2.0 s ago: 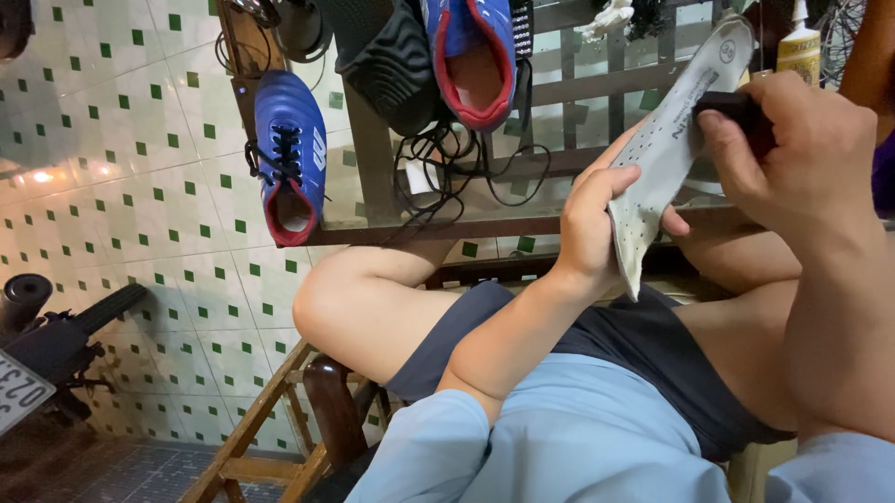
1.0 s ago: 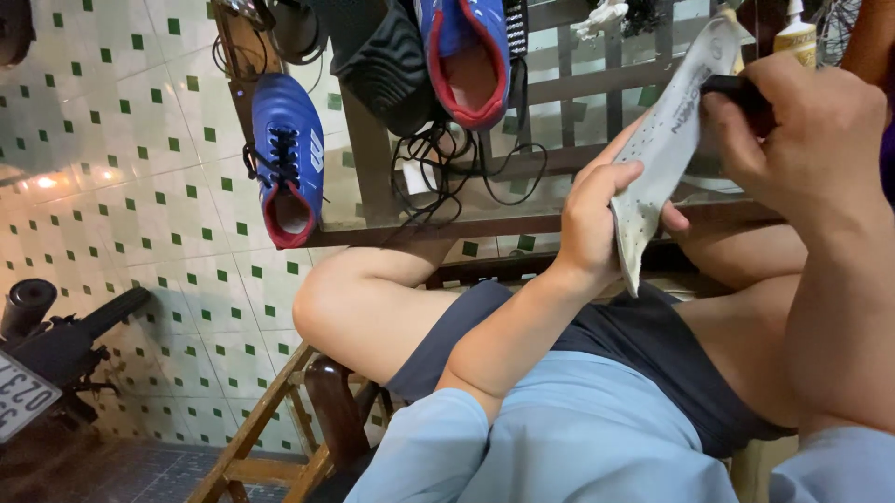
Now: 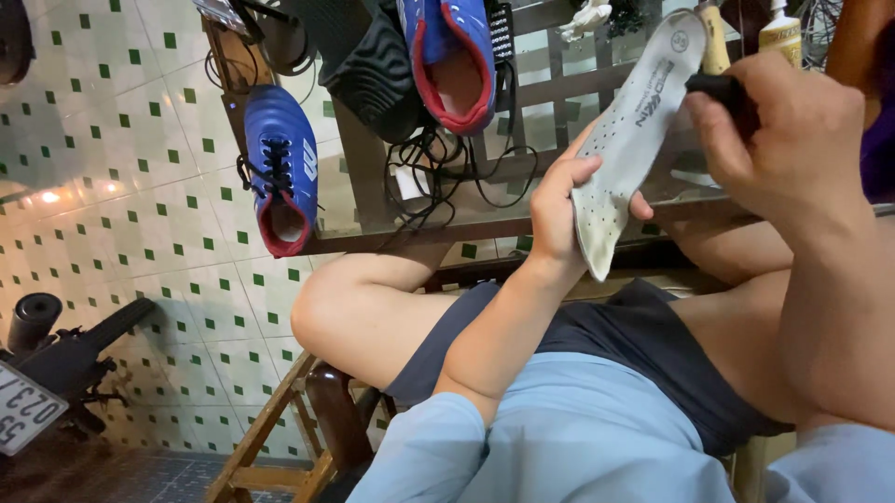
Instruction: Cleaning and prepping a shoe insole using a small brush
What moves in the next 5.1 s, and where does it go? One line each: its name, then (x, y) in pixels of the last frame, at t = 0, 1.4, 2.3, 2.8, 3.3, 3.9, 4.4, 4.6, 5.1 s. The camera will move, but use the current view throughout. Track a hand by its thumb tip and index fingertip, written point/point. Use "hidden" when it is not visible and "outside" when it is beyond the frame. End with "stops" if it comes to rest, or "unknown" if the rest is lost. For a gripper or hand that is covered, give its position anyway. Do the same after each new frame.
gray shoe insole: (632, 140) (611, 179) (613, 183) (611, 186) (615, 186) (609, 186) (604, 185) stops
small black brush: (719, 94) (674, 105) (638, 134) (651, 119) (675, 95) (638, 142) (701, 93) stops
left hand: (595, 160)/(631, 111) (595, 171)/(636, 97) (604, 172)/(625, 111) (604, 180)/(635, 123) (605, 181)/(632, 125) (602, 176)/(628, 111) (590, 180)/(622, 115) stops
right hand: (696, 96)/(739, 98) (658, 117)/(657, 114) (624, 143)/(654, 127) (640, 121)/(675, 110) (660, 101)/(697, 89) (629, 145)/(665, 129) (682, 93)/(728, 82) stops

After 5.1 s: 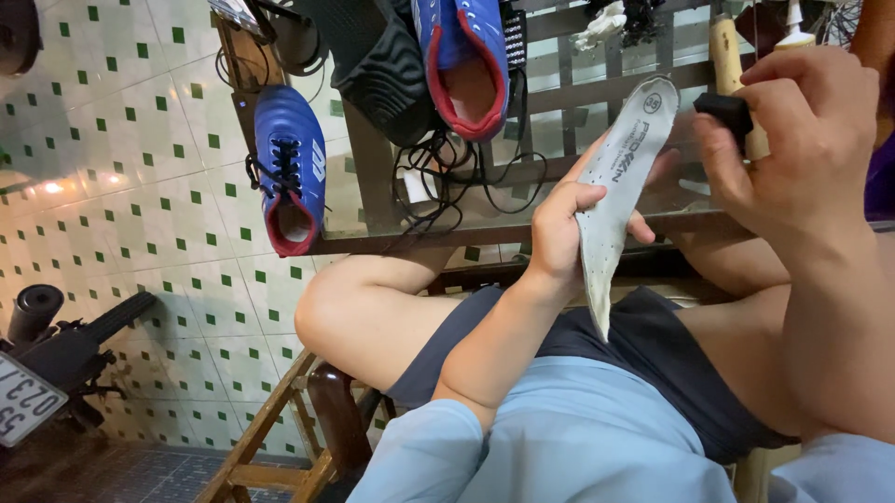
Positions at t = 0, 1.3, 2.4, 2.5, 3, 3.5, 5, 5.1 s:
small black brush: (723, 112) (710, 122) stops
right hand: (703, 112)/(749, 104) (689, 121)/(724, 105) (691, 125)/(721, 107) (696, 129)/(723, 102) (690, 124)/(719, 109) (692, 122)/(721, 107) (682, 128)/(714, 112) (685, 126)/(717, 113)

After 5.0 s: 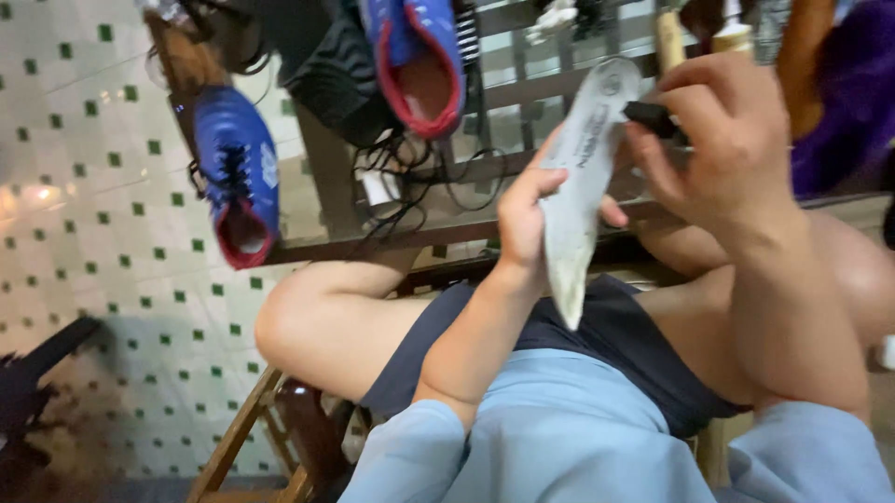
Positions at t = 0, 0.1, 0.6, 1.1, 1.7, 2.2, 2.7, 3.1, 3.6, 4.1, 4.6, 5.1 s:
gray shoe insole: (580, 186) (584, 188) (587, 193) (595, 192) (599, 190) (599, 192) (604, 191) (608, 190) (600, 187) (608, 196) (606, 207) (613, 206)
small black brush: (652, 117) (655, 118) (620, 150) (658, 99) (644, 135) (650, 112) (674, 88) (676, 88) (640, 134) (652, 104) (627, 138) (644, 110)
left hand: (563, 175)/(591, 124) (563, 174)/(594, 119) (582, 180)/(607, 115) (586, 176)/(619, 121) (594, 178)/(615, 101) (595, 185)/(618, 114) (594, 188)/(618, 111) (598, 188)/(618, 106) (595, 181)/(615, 104) (604, 199)/(629, 109) (609, 179)/(622, 99) (610, 185)/(617, 114)
right hand: (631, 119)/(661, 103) (634, 118)/(663, 104) (600, 148)/(643, 153) (647, 102)/(691, 109) (623, 138)/(657, 141) (631, 115)/(677, 126) (655, 82)/(707, 110) (659, 79)/(708, 112) (616, 135)/(664, 149) (645, 106)/(654, 101) (617, 138)/(647, 131) (632, 109)/(671, 100)

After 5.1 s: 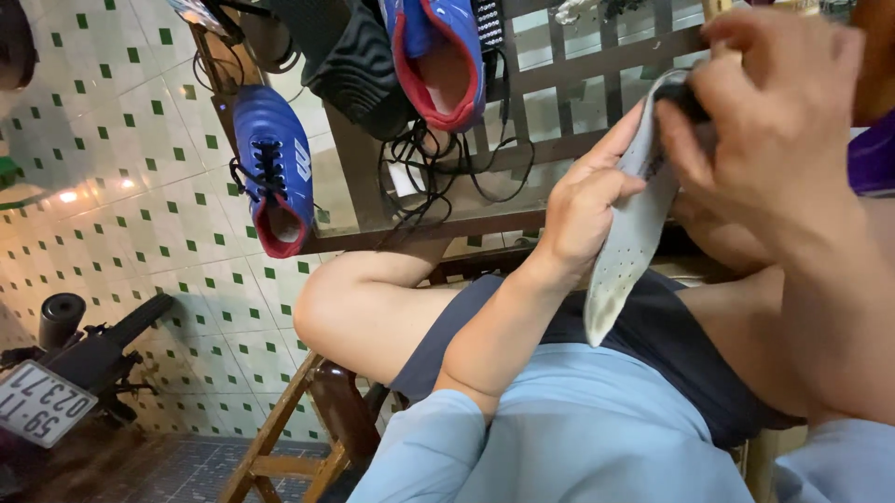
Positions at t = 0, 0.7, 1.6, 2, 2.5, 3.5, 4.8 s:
gray shoe insole: (643, 203) (649, 208) (644, 203) (647, 203) (641, 191) (644, 175) (638, 185)
small black brush: (680, 98) (679, 103) (667, 124) (660, 128) (680, 116) (671, 107) (690, 89)
left hand: (639, 181)/(651, 101) (637, 179)/(640, 114) (630, 179)/(648, 104) (636, 186)/(651, 94) (634, 171)/(648, 83) (639, 153)/(662, 68) (626, 182)/(657, 98)
right hand: (665, 97)/(712, 85) (664, 101)/(709, 98) (646, 126)/(692, 111) (640, 125)/(692, 121) (656, 121)/(697, 103) (653, 104)/(698, 85) (679, 81)/(730, 71)

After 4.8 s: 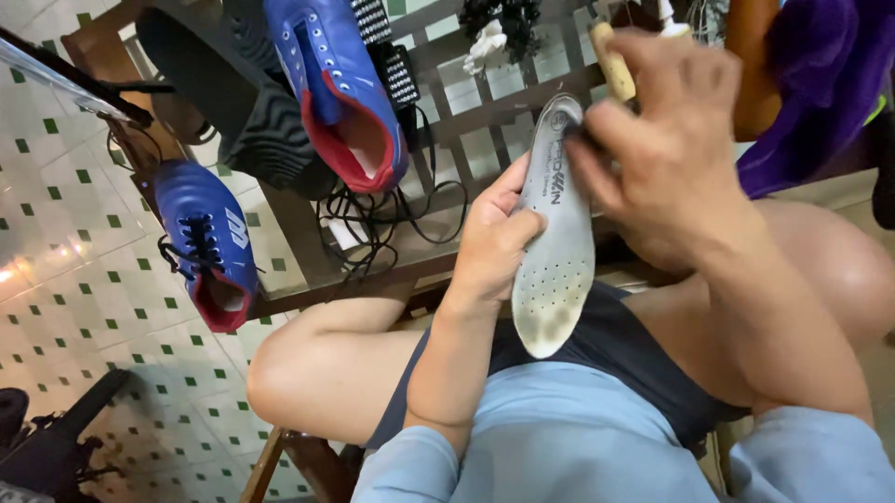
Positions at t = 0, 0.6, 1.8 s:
gray shoe insole: (558, 226) (562, 231) (544, 181)
small black brush: (583, 141) (556, 169) hidden
left hand: (546, 225)/(561, 144) (556, 227)/(566, 152) (465, 197)/(447, 189)
right hand: (572, 134)/(613, 123) (542, 171)/(583, 157) (600, 150)/(610, 142)

